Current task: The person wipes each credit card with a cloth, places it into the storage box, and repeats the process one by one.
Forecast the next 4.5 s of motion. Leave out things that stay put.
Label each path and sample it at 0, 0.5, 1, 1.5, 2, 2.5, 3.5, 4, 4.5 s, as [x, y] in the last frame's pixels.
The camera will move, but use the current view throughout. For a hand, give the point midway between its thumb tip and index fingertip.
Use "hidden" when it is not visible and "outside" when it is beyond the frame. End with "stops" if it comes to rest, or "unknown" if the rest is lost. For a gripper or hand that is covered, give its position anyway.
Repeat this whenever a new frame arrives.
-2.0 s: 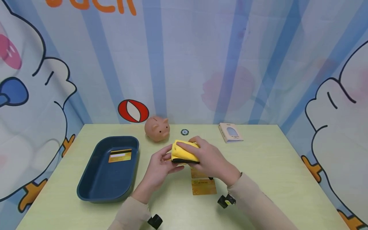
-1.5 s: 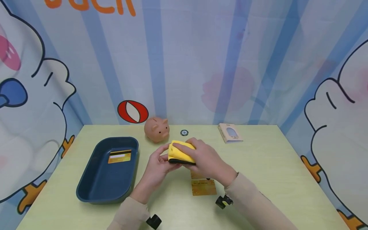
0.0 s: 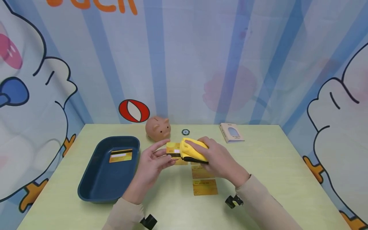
yellow and black cleaning wiper: [194, 151] [200, 150] [205, 151] [213, 151] [216, 153] [215, 153] stops
gold credit card: [176, 149] [175, 151] [169, 152] [144, 142] [122, 144] [120, 152] [122, 154] [126, 157] [124, 155]
left hand: [171, 144] [169, 145] [162, 146] [138, 137] [120, 139] [119, 146] [119, 152] [124, 153] [123, 156]
right hand: [191, 150] [198, 148] [201, 149] [208, 150] [212, 151] [211, 151] stops

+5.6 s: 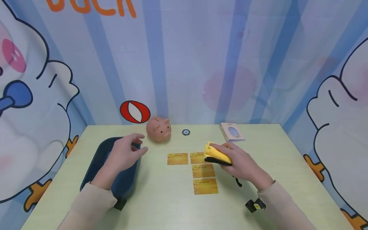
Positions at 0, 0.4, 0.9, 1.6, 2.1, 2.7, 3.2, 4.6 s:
yellow and black cleaning wiper: [217, 154] [217, 152] [216, 151] [213, 151] [210, 152] [210, 153] [209, 153] [198, 152]
left hand: [149, 140] [175, 151] [175, 153] [174, 153] [174, 155] [173, 156] [174, 155] [183, 150]
right hand: [213, 151] [213, 149] [210, 148] [208, 149] [205, 150] [205, 151] [204, 151] [193, 151]

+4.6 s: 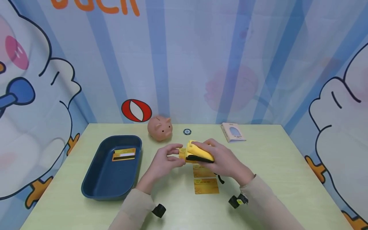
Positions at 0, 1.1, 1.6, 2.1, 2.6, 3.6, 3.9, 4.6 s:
yellow and black cleaning wiper: [199, 152] [192, 150] [197, 148] [203, 149] [208, 147] [212, 148] stops
gold credit card: [184, 154] hidden [182, 149] [183, 148] [183, 146] [182, 154] [183, 152] [186, 150]
left hand: [184, 149] [185, 144] [181, 143] [178, 141] [175, 141] [175, 147] [177, 149] [179, 148]
right hand: [194, 151] [189, 149] [193, 148] [198, 149] [205, 145] stops

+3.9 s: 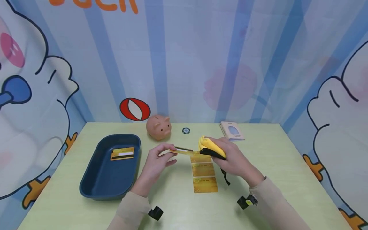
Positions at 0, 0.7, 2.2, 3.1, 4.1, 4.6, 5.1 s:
yellow and black cleaning wiper: [212, 148] [211, 147] [189, 152] [196, 149] [208, 149] [216, 150] [221, 151]
gold credit card: [182, 151] [185, 149] hidden [182, 149] [177, 152] [152, 144] [124, 149]
left hand: [176, 148] [178, 147] [184, 147] [179, 143] [169, 146] [147, 139] [122, 141]
right hand: [206, 145] [205, 144] [183, 151] [191, 148] [201, 146] [207, 148] [212, 148]

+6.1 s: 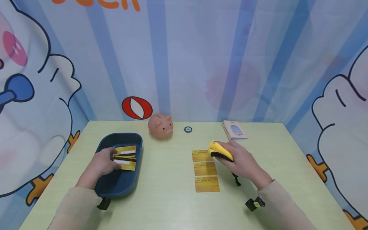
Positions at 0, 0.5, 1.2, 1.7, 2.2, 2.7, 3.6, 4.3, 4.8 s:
gold credit card: [207, 184] [207, 184] [207, 184] [207, 184] [207, 184] [207, 184] [202, 187] [202, 187] [200, 185]
left hand: [123, 155] [122, 156] [134, 144] [164, 152] [192, 170] [197, 171] [194, 175] [194, 179] [193, 176]

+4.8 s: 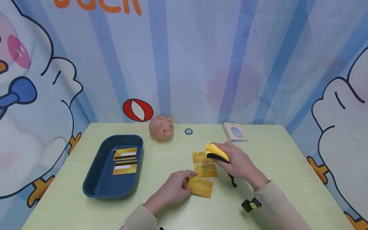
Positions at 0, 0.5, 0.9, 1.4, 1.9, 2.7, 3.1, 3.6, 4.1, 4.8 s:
yellow and black cleaning wiper: [217, 153] [215, 153] [206, 155] [195, 158] [193, 158] [195, 155] [197, 156] [202, 155] [212, 154] [215, 155]
gold credit card: [200, 187] [197, 175] [196, 167] hidden hidden [182, 154] [183, 154] [185, 155] [185, 157] [184, 159]
left hand: [194, 178] [191, 168] [189, 160] [190, 154] [190, 154] [185, 150] [184, 149] [181, 148] [179, 151] [177, 152]
right hand: [209, 150] [207, 150] [198, 153] [190, 157] [185, 156] [189, 153] [190, 156] [197, 153] [205, 151] [208, 151]

